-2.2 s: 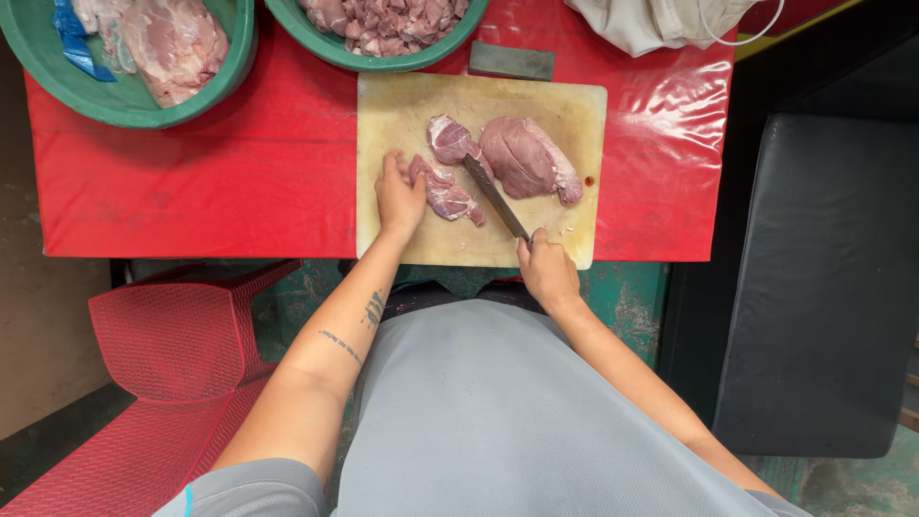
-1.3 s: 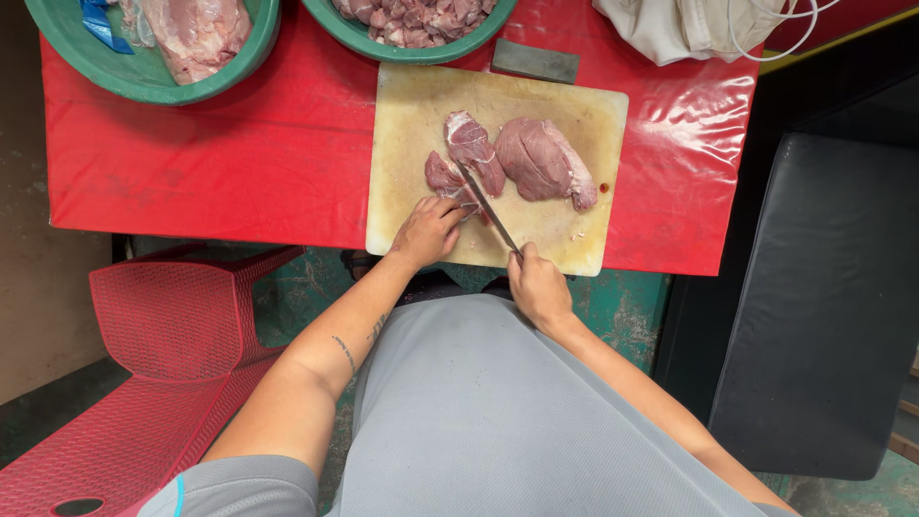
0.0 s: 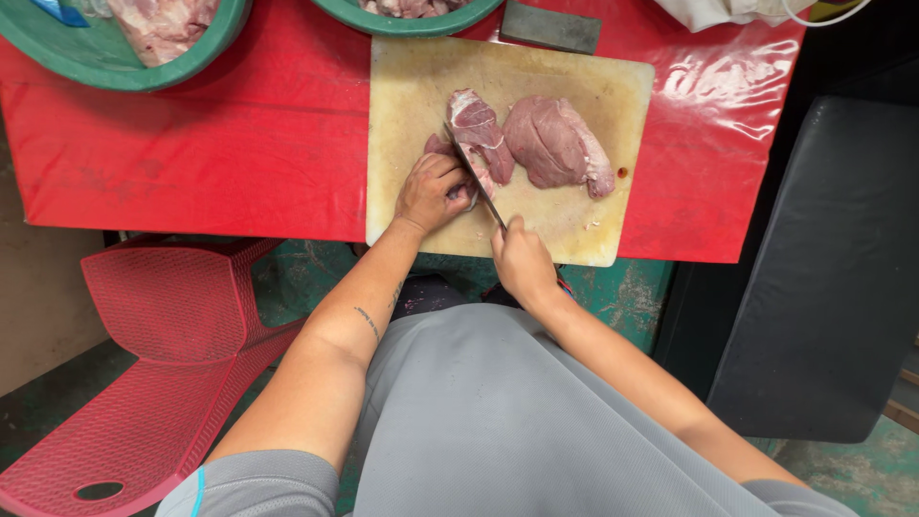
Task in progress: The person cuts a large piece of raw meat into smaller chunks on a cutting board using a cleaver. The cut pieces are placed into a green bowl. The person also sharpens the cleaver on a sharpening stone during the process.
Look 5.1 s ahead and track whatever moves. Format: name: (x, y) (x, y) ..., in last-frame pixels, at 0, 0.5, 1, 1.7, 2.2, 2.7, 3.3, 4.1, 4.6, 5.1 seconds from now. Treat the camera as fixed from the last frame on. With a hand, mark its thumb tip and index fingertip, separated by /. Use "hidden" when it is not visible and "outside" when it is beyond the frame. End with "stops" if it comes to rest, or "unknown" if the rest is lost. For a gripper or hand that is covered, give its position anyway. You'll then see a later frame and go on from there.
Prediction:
steel cleaver: (475, 178) (488, 205) (483, 198) (451, 166) (433, 149) (451, 169) (450, 161) (489, 200) (524, 220) (442, 191)
flat slice of raw meat: (459, 169) (458, 172) (459, 174) (451, 170) (444, 156) (445, 154) (442, 152) (453, 153) (451, 164) (422, 195)
left hand: (465, 190)/(466, 175) (464, 185)/(461, 166) (448, 185)/(444, 170) (450, 188)/(447, 172) (440, 178)/(438, 159) (440, 171)/(436, 153) (441, 170)/(437, 154) (429, 171)/(442, 155) (429, 183)/(435, 173) (430, 230)/(433, 224)
right hand: (497, 228)/(512, 234) (508, 247)/(523, 254) (506, 250)/(519, 257) (479, 215)/(493, 222) (462, 201)/(479, 195) (475, 221)/(494, 219) (472, 210)/(485, 211) (510, 246)/(523, 254) (547, 271)/(556, 275) (478, 230)/(496, 230)

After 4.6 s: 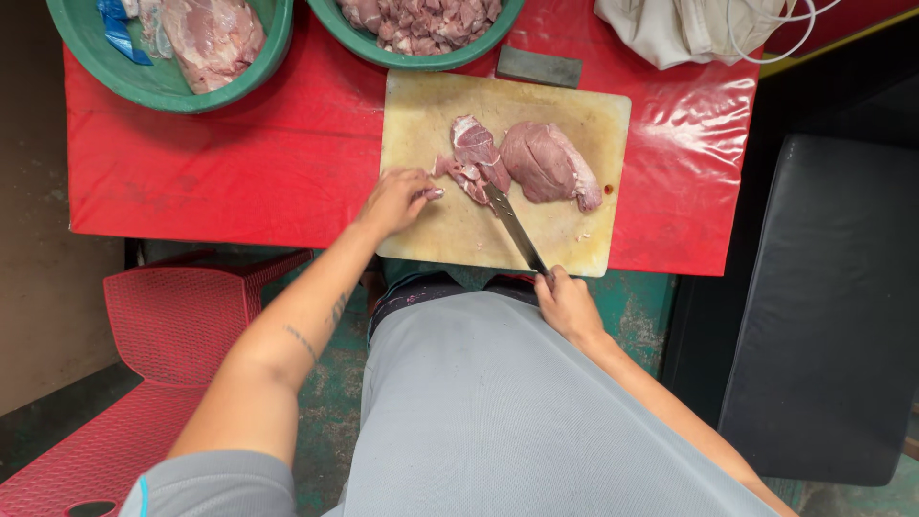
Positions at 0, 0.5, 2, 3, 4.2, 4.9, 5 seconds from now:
steel cleaver: (515, 230) (440, 205) (551, 235) (552, 237) (551, 229) (549, 220) (549, 220)
flat slice of raw meat: (448, 180) (423, 206) (503, 102) (491, 98) stops
raw meat slice with white fat edge: (478, 148) (478, 148) (478, 148) (478, 148) (484, 160) (476, 183) (473, 187)
left hand: (428, 198)/(433, 190) (429, 239)/(432, 234) (487, 102)/(492, 66) (505, 193)/(508, 191) (484, 147)/(469, 136) (484, 172)/(485, 152) (467, 165)/(473, 136)
right hand: (538, 276)/(547, 282) (473, 239)/(490, 241) (567, 278)/(576, 285) (565, 277)/(574, 283) (565, 275)/(576, 282) (563, 274)/(569, 273) (563, 273)/(569, 274)

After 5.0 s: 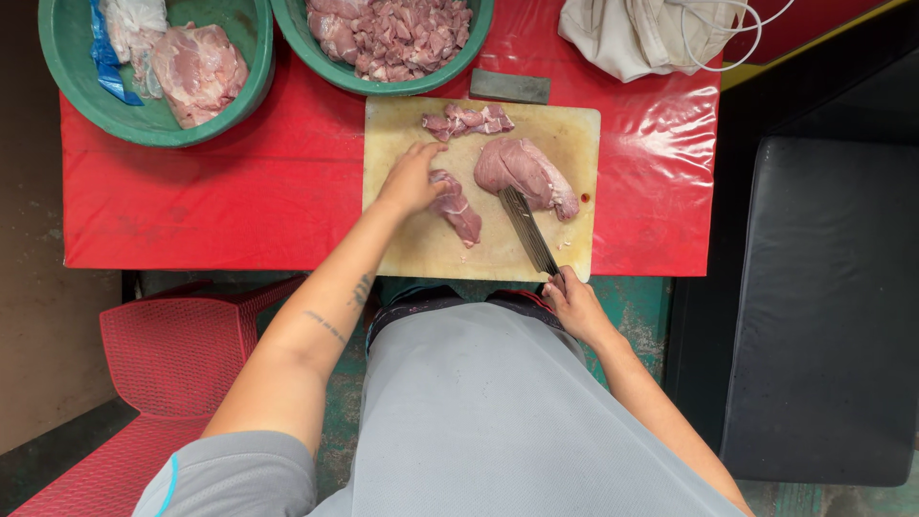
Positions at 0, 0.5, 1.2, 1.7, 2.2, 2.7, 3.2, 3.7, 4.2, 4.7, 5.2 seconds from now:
steel cleaver: (530, 233) (524, 234) (525, 236) (517, 226) (429, 206) (451, 230) (436, 212) (502, 265) (534, 252) (535, 248) (526, 235)
raw meat slice with white fat edge: (455, 207) (446, 205) (458, 208) (448, 210) (441, 212) (442, 216) (443, 218) (445, 237) (455, 163) stops
small raw meat chunk: hidden hidden hidden hidden hidden hidden hidden (473, 213) (473, 213) (460, 219) (442, 222)
left hand: (447, 186)/(450, 159) (440, 210)/(443, 195) (449, 202)/(453, 193) (438, 213)/(414, 207) (427, 224)/(428, 213) (429, 223)/(428, 211) (427, 222)/(426, 211) (439, 246)/(431, 222) (465, 181)/(447, 171) (468, 216)/(464, 206) (428, 245)/(439, 225)
right hand: (548, 283)/(554, 284) (541, 277)/(551, 283) (542, 279)/(552, 288) (535, 271)/(545, 280) (457, 246)/(470, 252) (476, 267)/(490, 272) (463, 250)/(480, 255) (531, 304)/(542, 303) (560, 299)/(567, 302) (557, 290)/(564, 299) (545, 277)/(553, 288)

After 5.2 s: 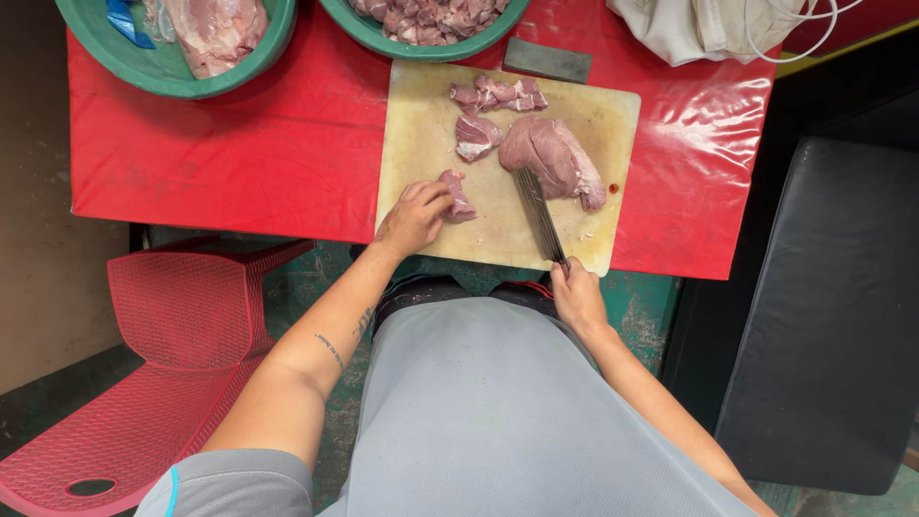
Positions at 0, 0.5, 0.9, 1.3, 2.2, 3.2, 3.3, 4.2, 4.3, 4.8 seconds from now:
steel cleaver: (540, 218) (525, 216) (517, 217) (473, 176) (469, 205) (438, 180) (425, 172) (537, 212) (534, 214) (530, 217)
left hand: (437, 219)/(451, 200) (454, 218)/(453, 207) (440, 191)/(417, 184) (437, 203)/(441, 188) (438, 210)/(442, 195) (439, 211)/(444, 199) (441, 211)/(444, 199) (445, 206)/(452, 200) (451, 193)/(461, 186) (446, 179)/(437, 178)
right hand: (554, 263)/(561, 275) (541, 259)/(547, 273) (535, 261)/(542, 277) (499, 223)/(505, 235) (494, 243)/(504, 256) (464, 225)/(479, 233) (449, 216)/(469, 223) (550, 257)/(561, 267) (552, 260)/(565, 270) (540, 267)/(553, 271)

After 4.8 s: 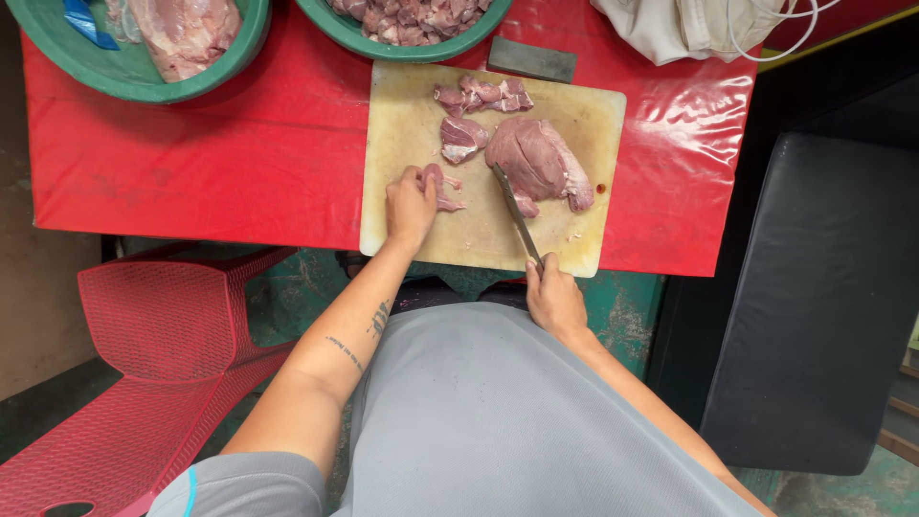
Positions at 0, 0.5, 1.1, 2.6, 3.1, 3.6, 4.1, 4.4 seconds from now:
steel cleaver: (517, 215) (495, 215) (495, 212) (423, 167) (469, 221) (468, 218) (457, 225) (411, 190)
left hand: (431, 176)/(422, 176) (444, 181)/(438, 168) (429, 197)/(426, 181) (433, 202)/(434, 188) (423, 200)/(427, 187) (422, 199)/(418, 198) (409, 212)/(415, 206) (419, 223)/(424, 220)
right hand: (528, 266)/(541, 270) (513, 265)/(525, 270) (513, 260)/(525, 265) (449, 215)/(465, 219) (496, 266)/(511, 273) (493, 268)/(505, 272) (492, 262)/(508, 259) (450, 228)/(470, 221)

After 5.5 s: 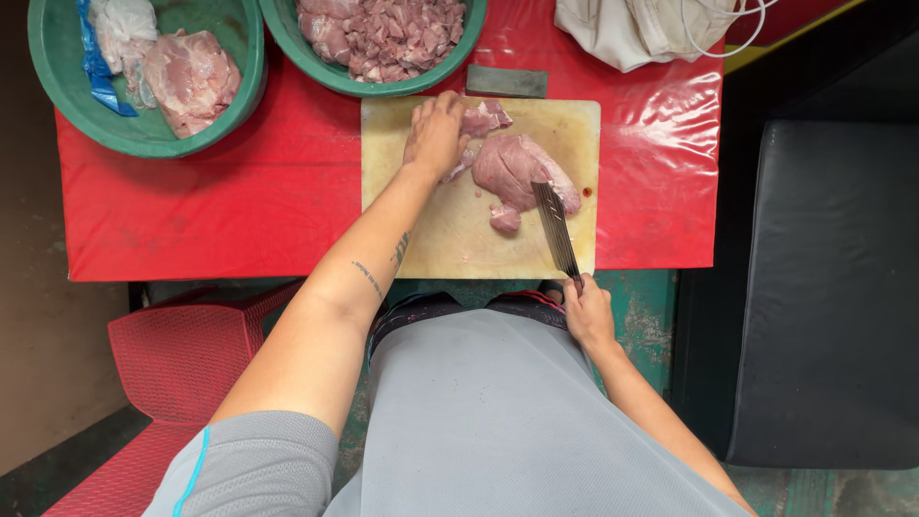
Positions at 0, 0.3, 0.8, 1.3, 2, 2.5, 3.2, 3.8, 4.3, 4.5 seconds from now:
steel cleaver: (556, 230) (554, 231) (544, 224) (510, 227) (509, 228) (507, 230) (443, 228) (446, 229) (452, 225) (447, 232)
small raw meat chunk: (505, 218) (509, 225) (444, 211) (449, 211) (455, 219) (443, 213) (427, 220) (423, 212) stops
left hand: (466, 134)/(468, 111) (510, 232)/(509, 219) (441, 217)/(431, 204) (450, 204)/(455, 197) (458, 226)/(445, 219) (451, 205)/(444, 193) (425, 238)/(428, 222) stops
right hand: (568, 277)/(572, 284) (568, 275)/(570, 283) (560, 269)/(567, 280) (537, 267)/(546, 275) (537, 270)/(546, 277) (534, 270)/(545, 277) (475, 264)/(489, 269) (479, 262)/(494, 265) (483, 264)/(496, 269) (476, 270)/(491, 275)

